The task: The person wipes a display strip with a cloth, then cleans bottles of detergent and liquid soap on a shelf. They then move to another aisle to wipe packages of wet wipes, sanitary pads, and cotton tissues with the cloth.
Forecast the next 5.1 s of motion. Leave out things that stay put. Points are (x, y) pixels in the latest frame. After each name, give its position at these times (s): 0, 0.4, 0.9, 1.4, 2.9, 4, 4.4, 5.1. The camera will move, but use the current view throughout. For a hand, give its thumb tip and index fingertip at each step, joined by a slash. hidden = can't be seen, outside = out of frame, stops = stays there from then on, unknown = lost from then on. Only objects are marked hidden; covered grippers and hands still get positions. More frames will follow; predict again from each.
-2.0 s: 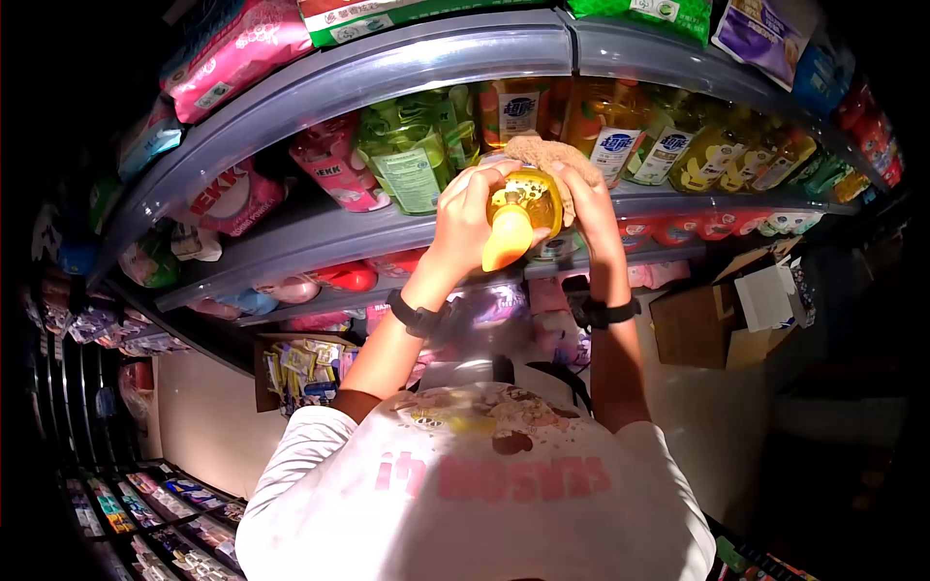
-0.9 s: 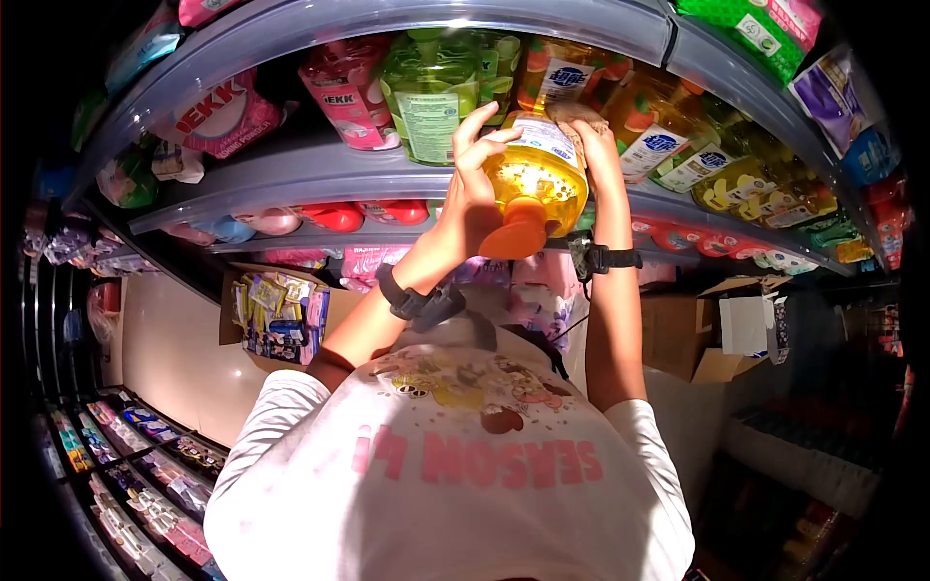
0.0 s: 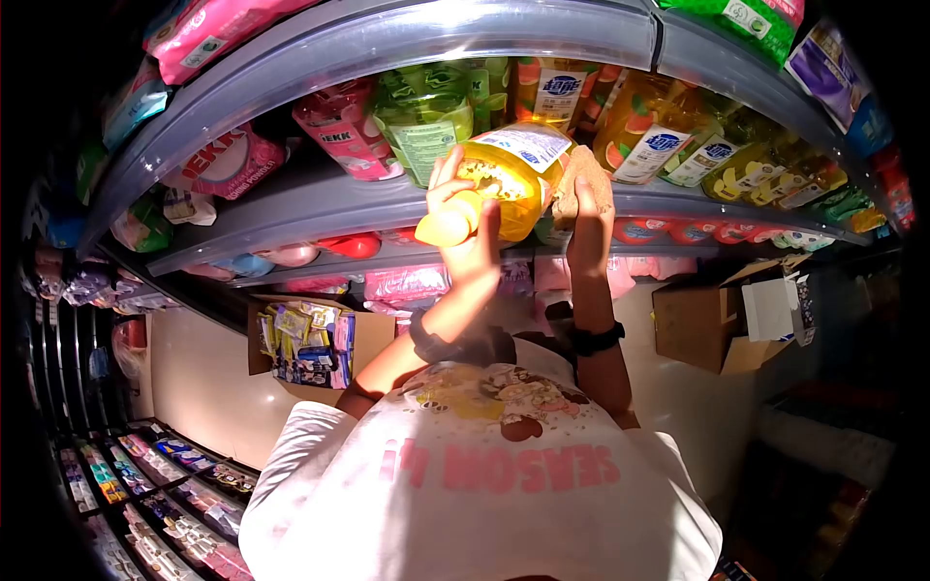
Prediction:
tan cleaning cloth: (578, 183) (581, 205) (523, 239) (523, 213) (540, 120) (598, 215) (584, 220) (578, 237)
orange dish soap pump bottle: (509, 177) (522, 168) (537, 197) (542, 141) (483, 197) (566, 142) (556, 133) (556, 136)
left hand: (493, 191)/(472, 174) (538, 170)/(529, 173) (569, 219)/(563, 195) (546, 123)/(534, 97) (475, 288)/(417, 172) (624, 112)/(585, 94) (592, 67)/(570, 39) (571, 125)/(547, 101)
right hand: (586, 174)/(582, 157) (584, 193)/(566, 183) (539, 208)/(534, 202) (533, 202)/(517, 192) (536, 114)/(543, 113) (611, 213)/(602, 199) (594, 216)/(577, 214) (585, 230)/(572, 228)

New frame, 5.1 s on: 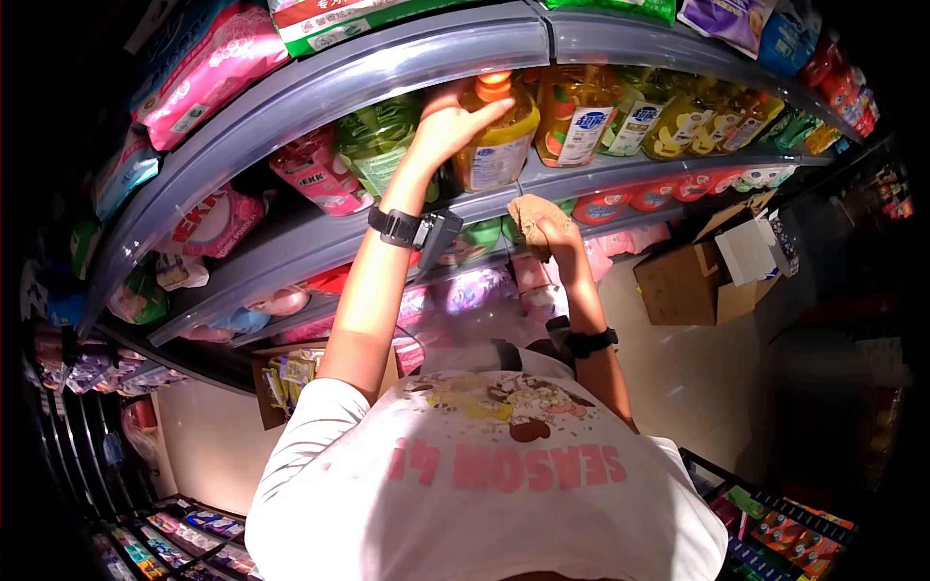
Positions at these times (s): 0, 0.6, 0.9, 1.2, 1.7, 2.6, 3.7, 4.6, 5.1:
tan cleaning cloth: (535, 221) (548, 244) (536, 230) (523, 236) (504, 200) (574, 186) (627, 117) (583, 127) (564, 187)
orange dish soap pump bottle: (496, 139) (491, 171) (480, 156) (484, 147) (488, 136) (500, 120) stops
orange dish soap pump bottle: (575, 118) (575, 118) (575, 118) (575, 118) (575, 118) (575, 118) (596, 137) (570, 176) (564, 162)
left hand: (504, 127)/(482, 111) (545, 203)/(557, 169) (517, 159)/(487, 136) (483, 97)/(458, 98) (494, 108)/(458, 110) (533, 116)/(502, 97) (612, 131)/(604, 118) (568, 217)/(558, 166) (572, 218)/(519, 167)
right hand: (539, 213)/(528, 215) (547, 226)/(539, 215) (538, 224)/(528, 221) (519, 220)/(512, 235) (507, 191)/(500, 178) (591, 175)/(581, 164) (620, 113)/(611, 100) (585, 121)/(574, 120) (566, 206)/(551, 182)

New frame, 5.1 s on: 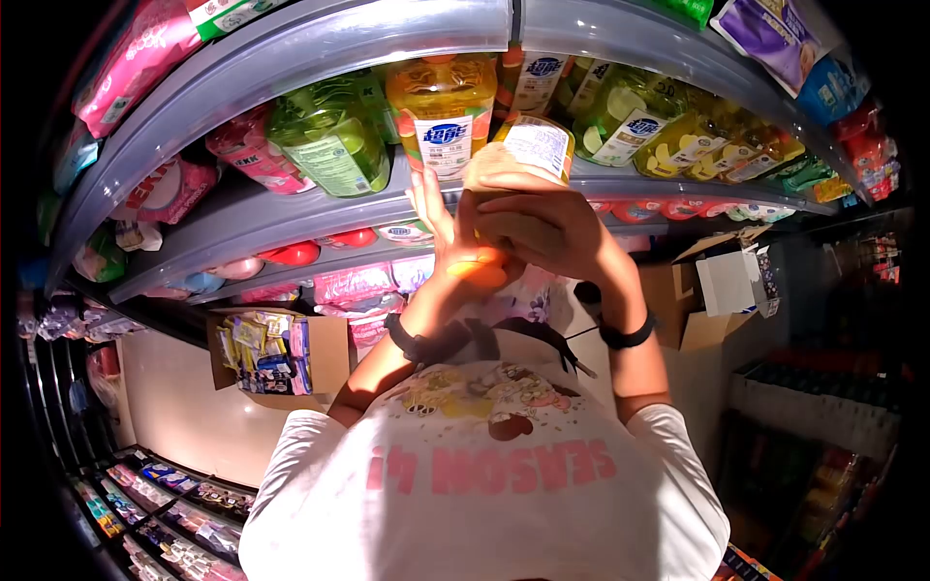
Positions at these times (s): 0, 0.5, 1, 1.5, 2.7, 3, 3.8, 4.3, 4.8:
tan cleaning cloth: (511, 211) (525, 111) (602, 201) (558, 110) (677, 118) (684, 133) (678, 172) (726, 175) (635, 145)
orange dish soap pump bottle: (523, 174) (529, 189) (570, 141) (515, 118) (540, 106) stops
lime green dish soap pump bottle: (628, 119) (628, 119) (628, 119) (628, 119) (628, 119) (626, 128) (652, 133) (678, 149) (623, 198)
left hand: (524, 240)/(457, 180) (537, 254)/(529, 197) (606, 130)/(567, 105) (586, 37)/(581, 26) (661, 96)/(654, 89) (652, 56)/(644, 43) (694, 107)/(672, 93) (694, 176)/(693, 133) (644, 270)/(652, 266)
right hand: (511, 233)/(495, 203) (524, 101)/(521, 99) (592, 200)/(598, 174) (529, 133)/(541, 97) (665, 110)/(685, 105) (676, 128)/(696, 117) (671, 160)/(688, 153) (713, 153)/(720, 148) (625, 139)/(621, 134)

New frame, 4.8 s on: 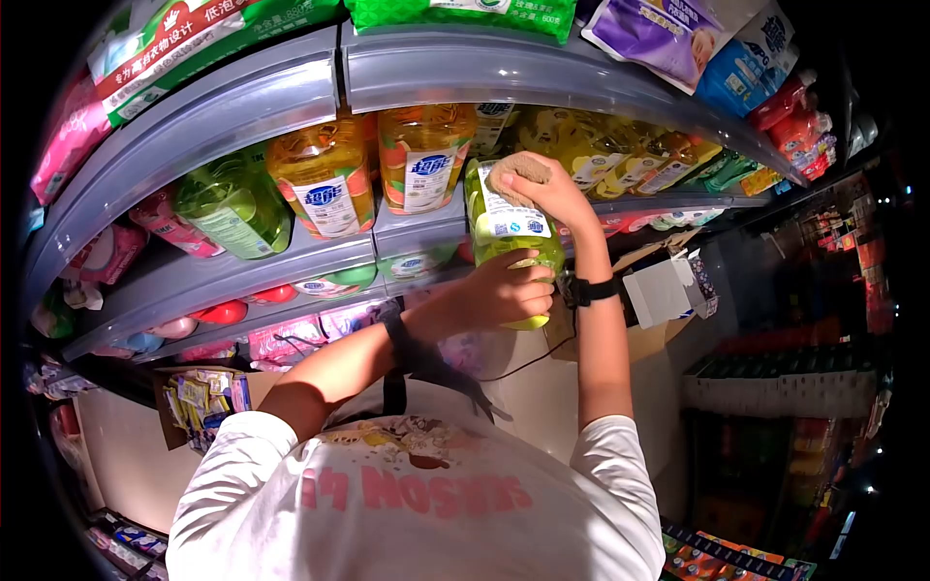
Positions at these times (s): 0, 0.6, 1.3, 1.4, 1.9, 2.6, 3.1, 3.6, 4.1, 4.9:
tan cleaning cloth: (519, 177) (546, 184) (528, 223) (522, 226) (501, 159) (484, 267) (342, 316) (300, 294) (222, 577) (175, 572)
lime green dish soap pump bottle: (513, 232) (493, 220) (511, 172) (513, 165) (525, 136) (500, 156) (500, 156) (500, 156) (500, 156) hidden
left hand: (536, 304)/(544, 298) (510, 300)/(516, 280) (572, 177)/(562, 148) (577, 167)/(564, 140) (551, 95)/(546, 86) (484, 253)/(496, 210) (335, 327)/(324, 314) (293, 403)/(291, 387) (230, 574)/(211, 574) outside/(171, 573)
right hand: (506, 174)/(505, 168) (541, 195)/(532, 189) (515, 208)/(521, 195) (510, 213)/(519, 200) (477, 188)/(469, 159) (472, 253)/(468, 234) (356, 311)/(356, 281) (294, 275)/(285, 258) (225, 579)/(207, 570) (165, 560)/(165, 557)

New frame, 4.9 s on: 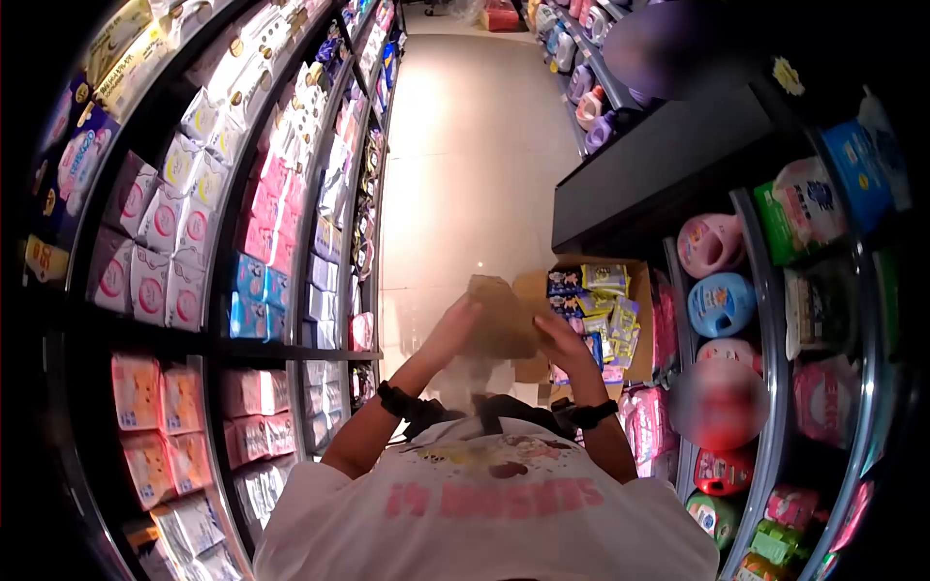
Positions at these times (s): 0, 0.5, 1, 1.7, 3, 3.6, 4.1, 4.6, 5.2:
tan cleaning cloth: (500, 320) (437, 171) (397, 85) (295, 67) outside outside outside outside outside
left hand: (478, 305)/(484, 290) (415, 167)/(411, 156) (389, 91)/(380, 81) (296, 74)/(286, 64) (349, 3)/outside outside outside outside outside
right hand: (532, 318)/(522, 302) (446, 162)/(473, 139) (408, 88)/(399, 79) (293, 63)/(296, 59) outside outside outside outside outside

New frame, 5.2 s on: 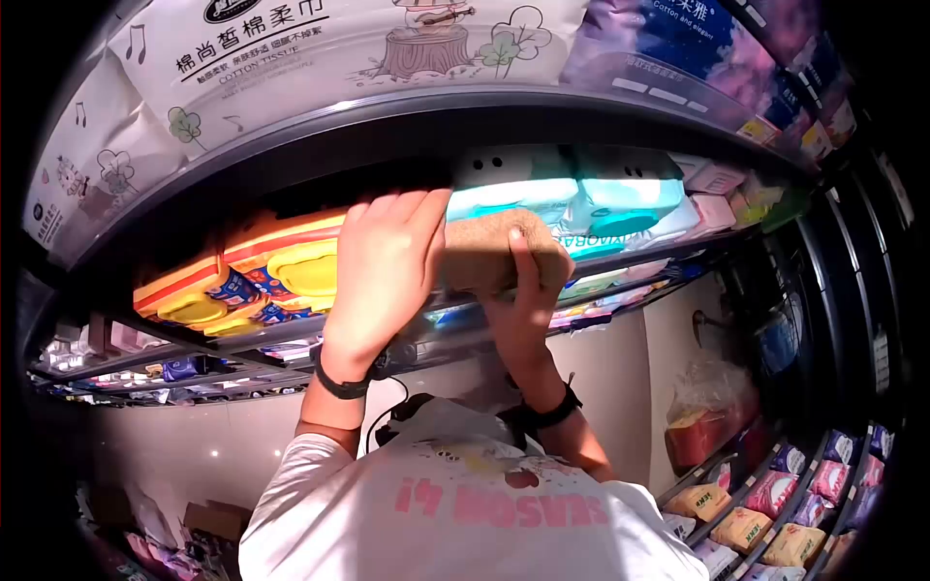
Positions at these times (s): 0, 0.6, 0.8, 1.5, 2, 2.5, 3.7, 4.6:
tan cleaning cloth: (497, 251) (485, 278) (493, 261) (523, 264) (548, 257) (477, 251) (503, 282) (662, 239)
left hand: (439, 217)/(445, 191) (452, 210)/(439, 193) (451, 208)/(439, 194) (454, 206)/(439, 195) (446, 200)/(438, 196) (424, 237)/(437, 193) (449, 230)/(445, 194) (601, 213)/(616, 183)
right hand: (484, 278)/(509, 231) (503, 293)/(481, 252) (511, 282)/(486, 238) (540, 279)/(521, 229) (548, 274)/(546, 227) (504, 270)/(473, 219) (525, 295)/(502, 257) (667, 255)/(668, 212)

